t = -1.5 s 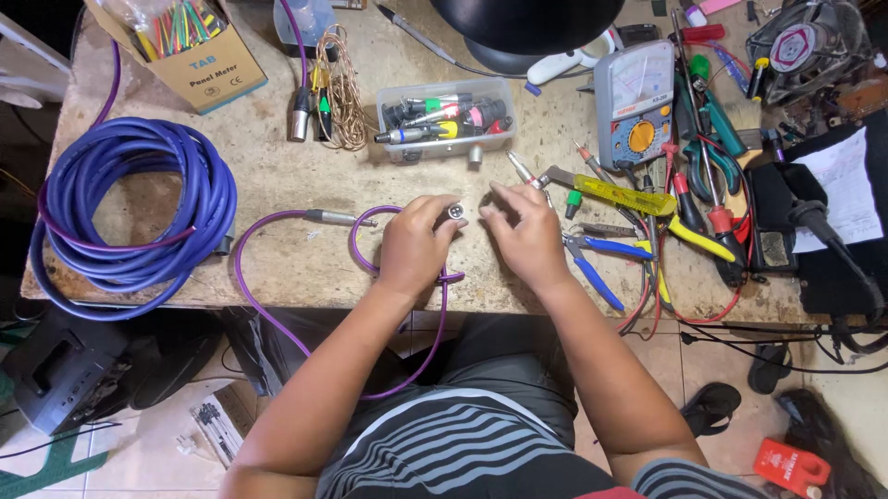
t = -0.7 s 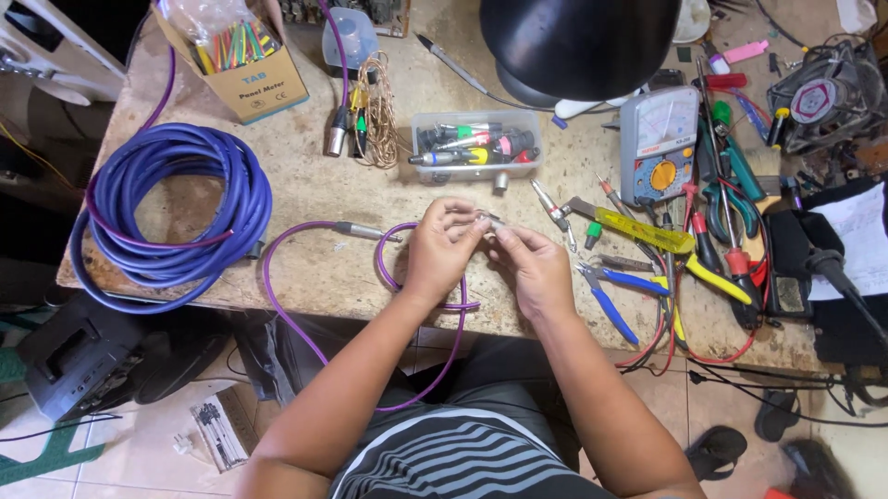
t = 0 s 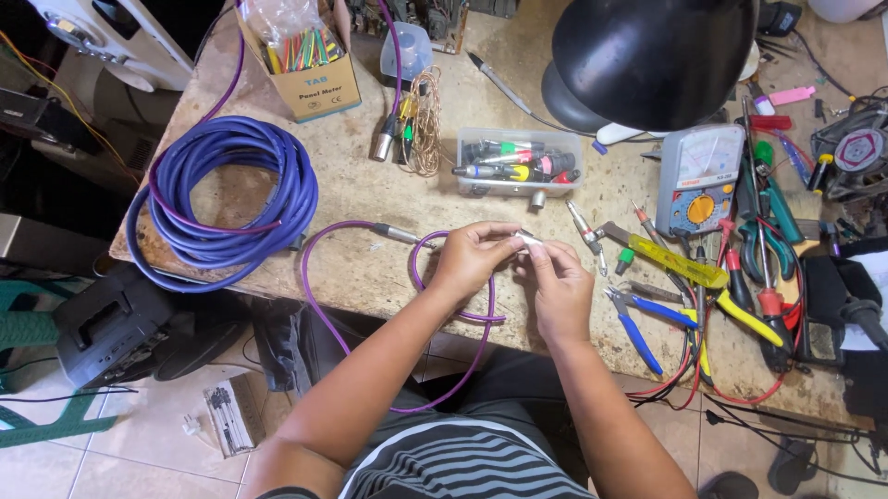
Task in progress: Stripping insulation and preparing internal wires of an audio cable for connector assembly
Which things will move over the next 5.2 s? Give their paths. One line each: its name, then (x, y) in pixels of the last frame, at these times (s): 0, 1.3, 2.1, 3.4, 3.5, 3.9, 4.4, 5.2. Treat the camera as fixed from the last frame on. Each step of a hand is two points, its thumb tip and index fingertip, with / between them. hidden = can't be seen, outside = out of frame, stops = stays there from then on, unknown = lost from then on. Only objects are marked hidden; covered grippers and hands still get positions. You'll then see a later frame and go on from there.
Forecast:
silver XLR connector shell: (527, 241) hidden (551, 243) stops
small XLR pin insert: hidden (488, 230) hidden (473, 197) stops
left hand: (521, 242)/(520, 226) (483, 228)/(483, 219) (488, 218)/(483, 206) (477, 189)/(481, 122) stops
right hand: (534, 244)/(528, 245) (552, 246)/(557, 241) (481, 226)/(484, 216) (467, 207)/(480, 197) (467, 206)/(479, 197) (466, 206)/(477, 198) stops

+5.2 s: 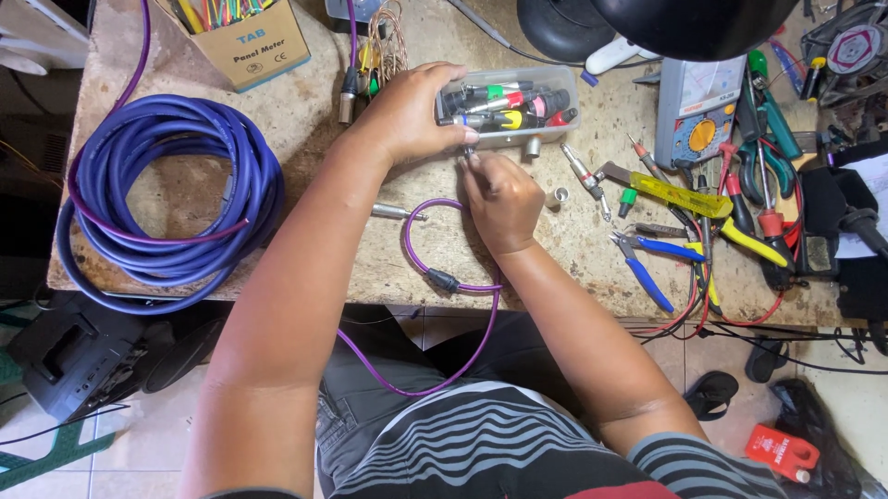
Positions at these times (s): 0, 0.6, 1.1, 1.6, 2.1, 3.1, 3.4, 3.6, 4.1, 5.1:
zip bag of thin heat-shrink tubes: (225, 11) (225, 11) outside outside (302, 114) stops
zip bag of thick heat-shrink tubes: hidden hidden hidden hidden outside (179, 3) (185, 16) (211, 18) (344, 146) (360, 151)
left hand: (472, 139)/(468, 69) (419, 73)/(404, 30) outside outside outside outside/(123, 0) (132, 2)/(119, 7) (193, 17)/(177, 15) (350, 156)/(313, 94) (325, 151)/(326, 111)
right hand: (464, 162)/(473, 166) (480, 197)/(482, 187) (517, 264)/(518, 254) (502, 247)/(502, 235) (478, 262)/(480, 251) (494, 256)/(492, 248) (480, 261)/(479, 252) (476, 262)/(478, 253) (464, 241)/(462, 220) (540, 242)/(537, 226)

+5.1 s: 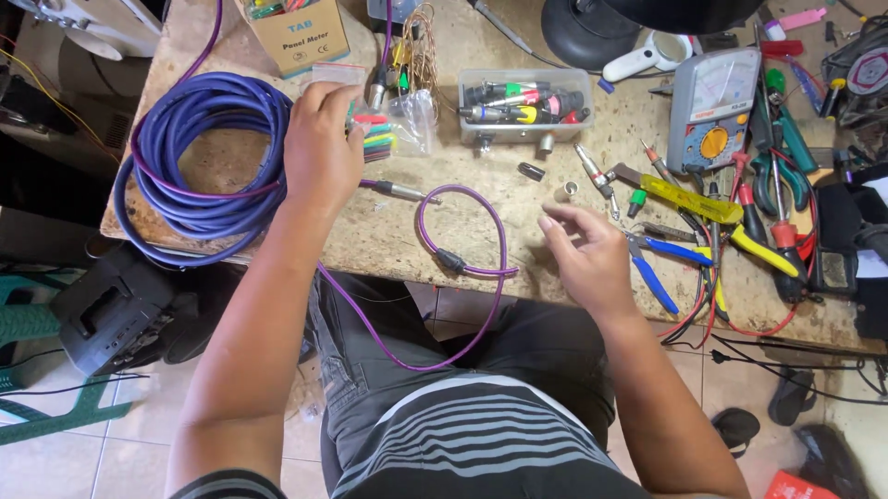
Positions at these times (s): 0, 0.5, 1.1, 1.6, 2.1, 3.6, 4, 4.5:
short purple audio cable with jack plug: (499, 288) (499, 288) (505, 284) (506, 289) (499, 270) stops
zip bag of thick heat-shrink tubes: (386, 132) (363, 104) (363, 132) stops
yellow utility knife: (681, 197) (681, 197) (681, 197) (681, 197) (653, 185) (535, 231) (525, 228) (526, 238)
left hand: (354, 128)/(358, 91) (351, 124)/(335, 109) (505, 265)/(507, 251) (514, 250)/(517, 239) (495, 205)/(493, 188) (498, 216)/(501, 205) (496, 221)/(496, 213) (504, 212)/(503, 206)
right hand: (545, 222)/(544, 208) (591, 278)/(587, 265) (521, 270)/(521, 263) (536, 245)/(537, 237) (658, 206)/(660, 179) (534, 243)/(531, 219) (527, 245)/(526, 217) (530, 248)/(518, 224)

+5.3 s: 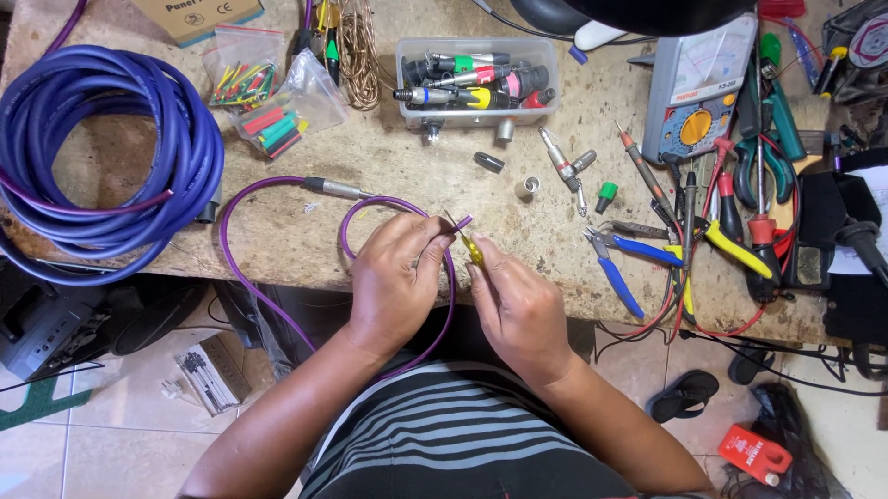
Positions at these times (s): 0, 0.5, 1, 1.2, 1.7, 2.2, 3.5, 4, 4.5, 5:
yellow utility knife: (473, 251) (462, 249) (472, 248) (479, 242) (490, 218) (481, 221) (479, 224) (479, 230) (488, 232) (520, 215)
left hand: (445, 235)/(450, 224) (427, 216)/(428, 210) (445, 227)/(448, 219) (452, 223)/(452, 216) (465, 196)/(461, 190) (454, 194)/(455, 191) (448, 205)/(447, 201) (444, 206)/(450, 202) (454, 204)/(457, 215) (471, 237)/(473, 227)
right hand: (474, 267)/(470, 224) (464, 265)/(457, 223) (472, 264)/(467, 224) (481, 260)/(475, 221) (484, 237)/(484, 204) (481, 237)/(478, 204) (480, 240)/(470, 203) (477, 248)/(472, 212) (480, 244)/(477, 215) (491, 224)/(486, 220)

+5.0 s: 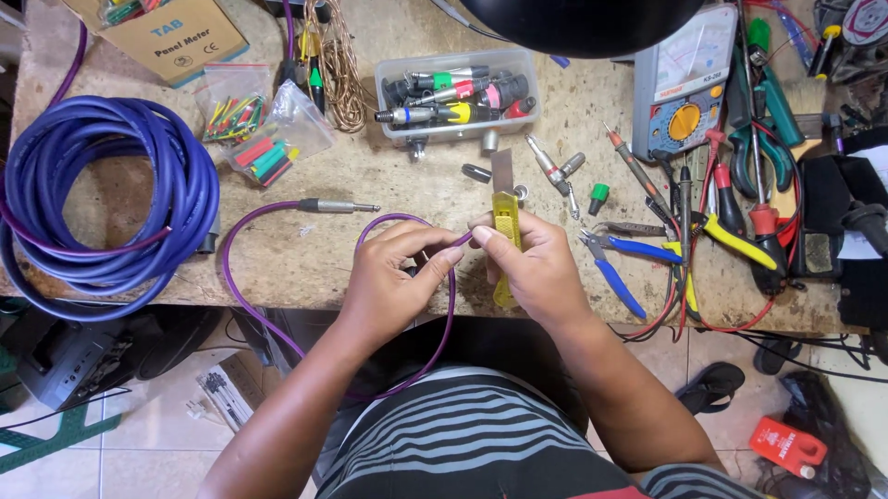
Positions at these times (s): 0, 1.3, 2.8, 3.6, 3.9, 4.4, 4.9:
yellow utility knife: (505, 225) (511, 228) (493, 256) (491, 258) (608, 179) (590, 149) (599, 159)
left hand: (458, 250)/(459, 239) (455, 257)/(460, 243) (451, 259)/(453, 252) (450, 267)/(454, 264) (430, 251)/(430, 239) (455, 225)/(460, 210) (463, 241)/(470, 229)
right hand: (479, 234)/(474, 230) (472, 240)/(469, 233) (460, 263)/(460, 251) (468, 267)/(469, 268) (571, 187)/(575, 186) (583, 150)/(587, 125) (477, 235)/(473, 232)

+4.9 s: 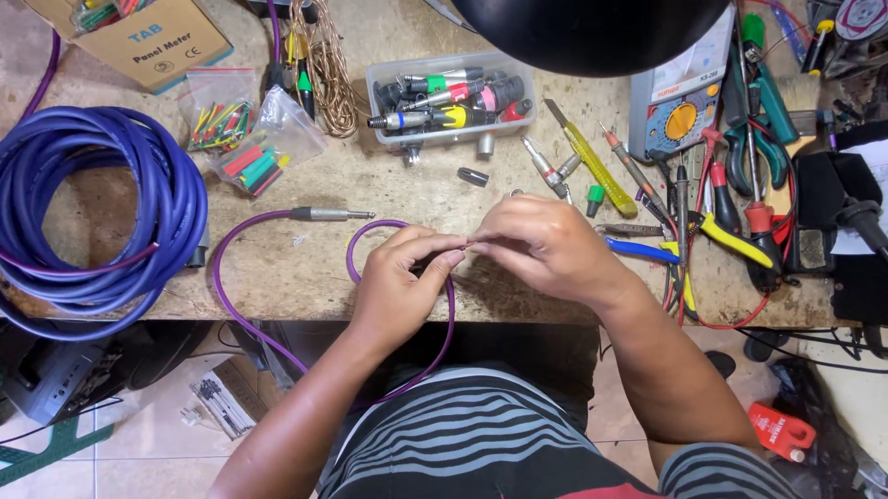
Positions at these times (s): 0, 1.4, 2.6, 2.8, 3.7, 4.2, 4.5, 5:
small dark metal tweezers: (631, 230) (627, 228) (487, 243) (486, 242) (490, 241) (486, 246) stops
left hand: (460, 252)/(467, 240) (449, 215)/(444, 203) (458, 234)/(457, 204) (456, 233)/(455, 206) (462, 236)/(464, 215) (462, 239)/(454, 204) stops
right hand: (475, 247)/(471, 244) (608, 238)/(615, 222) (474, 241)/(464, 218) (472, 242)/(464, 222) (476, 235)/(467, 217) (470, 244)/(465, 227) (474, 246)/(469, 231) (477, 244)/(472, 231)

